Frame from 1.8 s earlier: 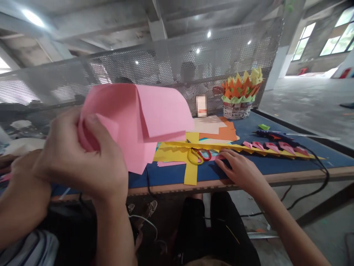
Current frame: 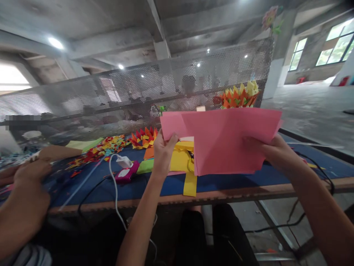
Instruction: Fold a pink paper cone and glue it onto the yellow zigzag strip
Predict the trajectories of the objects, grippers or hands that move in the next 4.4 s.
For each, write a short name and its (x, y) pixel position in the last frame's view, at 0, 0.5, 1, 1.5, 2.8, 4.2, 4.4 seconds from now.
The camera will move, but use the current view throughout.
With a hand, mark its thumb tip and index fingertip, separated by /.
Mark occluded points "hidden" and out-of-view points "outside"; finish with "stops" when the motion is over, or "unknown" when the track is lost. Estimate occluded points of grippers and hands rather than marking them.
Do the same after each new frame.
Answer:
pink paper sheets: (222, 139) (221, 147) (221, 148) (214, 140) (194, 165) (195, 163) (197, 163)
left hand: (180, 132)/(174, 128) (176, 131)/(169, 129) (171, 132)/(166, 130) (168, 129)/(163, 127) (166, 178)/(176, 169) (185, 186)/(190, 172) (196, 189)/(193, 175)
right hand: (245, 136)/(241, 132) (244, 141)/(239, 139) (246, 141)/(242, 138) (244, 130)/(241, 127) (217, 150)/(215, 146) (220, 155)/(223, 158) (220, 156)/(225, 157)

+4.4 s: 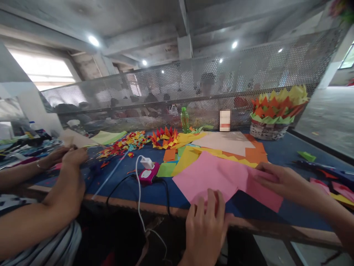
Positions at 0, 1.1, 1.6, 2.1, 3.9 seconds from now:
pink paper sheets: (222, 177) (246, 152) (238, 162) (217, 163) (275, 177)
left hand: (222, 209)/(220, 193) (213, 139)/(213, 135) (206, 149)/(203, 147) (194, 148)/(190, 144) (226, 176)/(223, 173)
right hand: (251, 175)/(256, 176) (296, 132)/(297, 127) unknown

